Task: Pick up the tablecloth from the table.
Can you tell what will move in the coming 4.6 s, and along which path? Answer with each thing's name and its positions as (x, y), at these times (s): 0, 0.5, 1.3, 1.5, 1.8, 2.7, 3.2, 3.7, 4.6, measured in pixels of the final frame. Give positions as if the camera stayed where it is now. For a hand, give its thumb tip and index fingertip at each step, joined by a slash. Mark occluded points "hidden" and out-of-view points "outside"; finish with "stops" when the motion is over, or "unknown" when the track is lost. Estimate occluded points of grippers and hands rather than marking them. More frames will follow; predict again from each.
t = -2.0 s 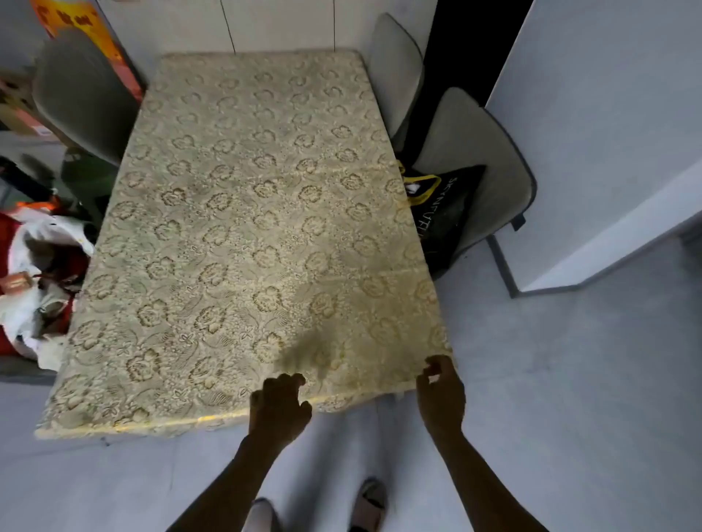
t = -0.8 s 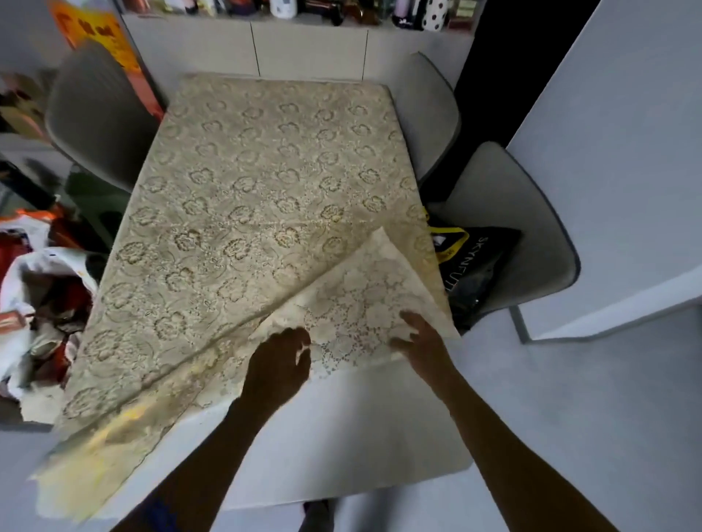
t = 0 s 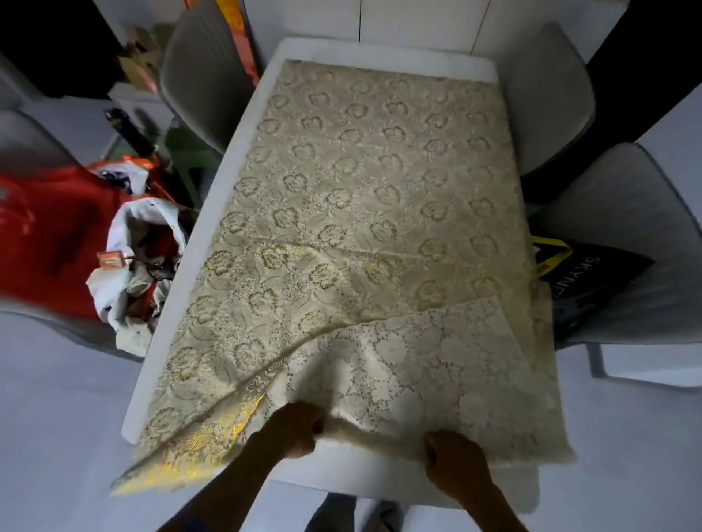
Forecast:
beige floral lace tablecloth: (356, 263) (361, 279) (366, 233) (374, 220) (374, 238) (320, 310) (333, 288) (350, 263) (321, 234)
left hand: (306, 440)/(318, 436) (261, 430)/(244, 391) (299, 235)/(294, 204) (314, 306)/(322, 271) (283, 379)/(302, 337) (241, 455)/(254, 447) (394, 336)/(399, 320) (391, 308)/(396, 275) (381, 371)/(381, 331)
right hand: (432, 450)/(430, 456) (423, 414)/(414, 384) (457, 262)/(483, 231) (438, 299)/(451, 263) (436, 415)/(437, 372) (404, 469)/(400, 464) (486, 356)/(478, 338) (499, 328)/(499, 316) (440, 316)/(466, 296)

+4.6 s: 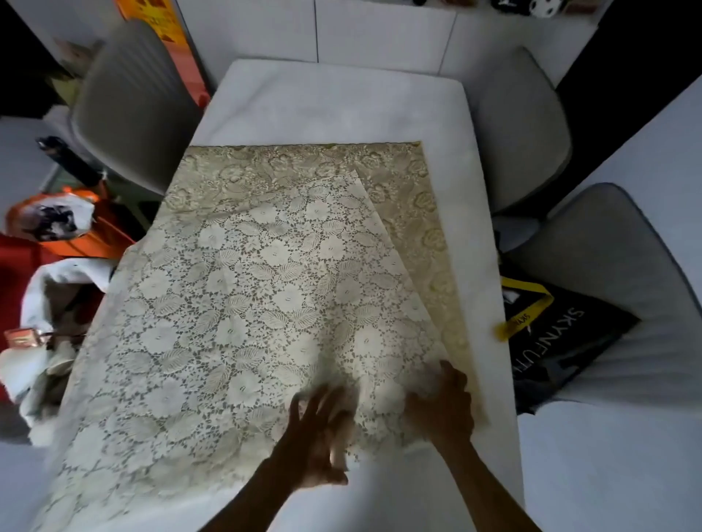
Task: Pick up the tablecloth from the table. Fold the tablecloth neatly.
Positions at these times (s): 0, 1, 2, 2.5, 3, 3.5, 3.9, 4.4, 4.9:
beige floral lace tablecloth: (269, 307) outside hidden hidden hidden hidden hidden hidden hidden
left hand: (345, 476)/(345, 416) outside outside unknown
right hand: (412, 396)/(440, 366) outside unknown

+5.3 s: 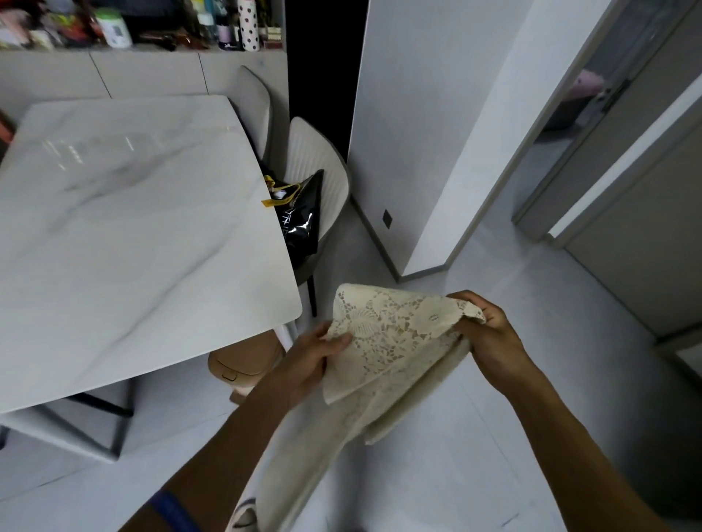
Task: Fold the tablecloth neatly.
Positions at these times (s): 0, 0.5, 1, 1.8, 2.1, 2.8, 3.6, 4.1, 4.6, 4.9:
beige floral lace tablecloth: (378, 362) (424, 359) (433, 348) (402, 367) (420, 364) (443, 373) (458, 380) (413, 380) (395, 373) (374, 400)
left hand: (351, 331)/(354, 325) (384, 342)/(380, 342) (419, 299)/(419, 295) (381, 372)/(369, 362) (437, 404)/(429, 360) (423, 348)/(420, 353) (427, 323)/(429, 328) (419, 352)/(409, 321) (334, 372)/(319, 384) (390, 354)/(364, 357)
right hand: (448, 316)/(437, 308) (460, 314)/(452, 308) (504, 325)/(498, 315) (455, 327)/(442, 322) (457, 315)/(439, 305) (504, 331)/(491, 307) (498, 330)/(496, 296) (441, 327)/(446, 327) (487, 296)/(482, 293) (387, 367)/(385, 341)

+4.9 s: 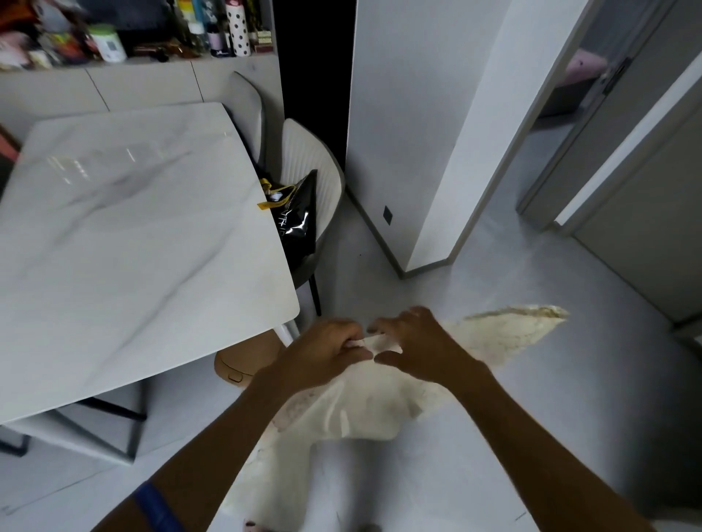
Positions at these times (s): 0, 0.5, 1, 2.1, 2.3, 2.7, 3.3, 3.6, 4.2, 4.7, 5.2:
beige floral lace tablecloth: (362, 395) (352, 390) (321, 372) (331, 392) (334, 388) (337, 387) (298, 388) (294, 383) (283, 377) (276, 366) (257, 350)
left hand: (374, 348)/(350, 353) (298, 388)/(279, 396) (319, 333)/(308, 338) (276, 361)/(278, 356) (296, 356)/(296, 352) (302, 343)/(305, 338) (301, 331)/(294, 323) (307, 340)/(297, 332) (269, 338)/(262, 333) (266, 320)/(256, 313) (200, 277)/(192, 265)
right hand: (375, 361)/(373, 336) (393, 319)/(394, 321) (317, 340)/(319, 328) (329, 325)/(326, 332) (329, 321)/(326, 330) (338, 336)/(342, 343) (348, 343)/(357, 342) (324, 353)/(322, 325) (303, 336)/(297, 329) (310, 364)/(299, 341) (312, 376)/(322, 354)

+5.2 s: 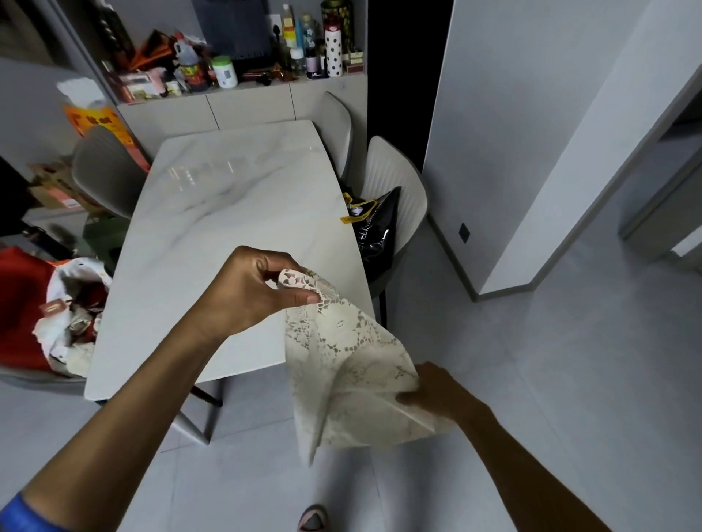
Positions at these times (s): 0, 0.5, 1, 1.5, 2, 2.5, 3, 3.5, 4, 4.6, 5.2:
beige floral lace tablecloth: (351, 373) (342, 337) (379, 347) (405, 360) (416, 357) (418, 380) (435, 388) (467, 404) (458, 416) (454, 414) (424, 386)
left hand: (318, 302)/(312, 290) (299, 231)/(291, 218) (283, 231)/(276, 220) (287, 272)/(284, 269) (290, 247)/(284, 260) (306, 311)/(318, 316) (349, 372)/(365, 371) (504, 454)/(458, 399) (469, 403)/(456, 405) (438, 398)/(441, 394) (368, 355)/(369, 364)
right hand: (395, 404)/(404, 381) (429, 378)/(435, 380) (497, 343)/(494, 342) (509, 331)/(510, 316) (529, 311)/(523, 330) (504, 342)/(501, 357) (498, 329)/(497, 325) (502, 366)/(494, 362) (488, 375)/(478, 368) (516, 411)/(525, 394) (513, 359)/(519, 359)

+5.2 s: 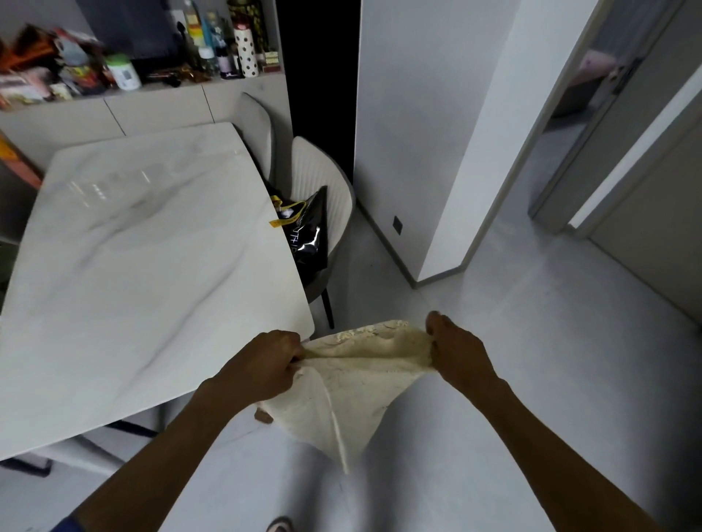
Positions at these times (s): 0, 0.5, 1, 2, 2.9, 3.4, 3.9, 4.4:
beige floral lace tablecloth: (351, 378) (322, 364) (330, 349) (343, 366) (357, 366) (358, 352) (366, 349) (367, 388)
left hand: (292, 358)/(295, 367) (281, 324)/(284, 330) (242, 313)/(237, 316) (257, 362)/(253, 365) (264, 384)/(267, 376) (270, 404)/(275, 391) (358, 344)/(352, 321) (378, 346)/(374, 310)
right hand: (430, 339)/(434, 339) (425, 362)/(423, 343) (422, 300)/(418, 292) (423, 306)/(419, 298) (443, 299)/(433, 290) (434, 288)/(424, 278) (411, 299)/(399, 292) (414, 326)/(402, 311)

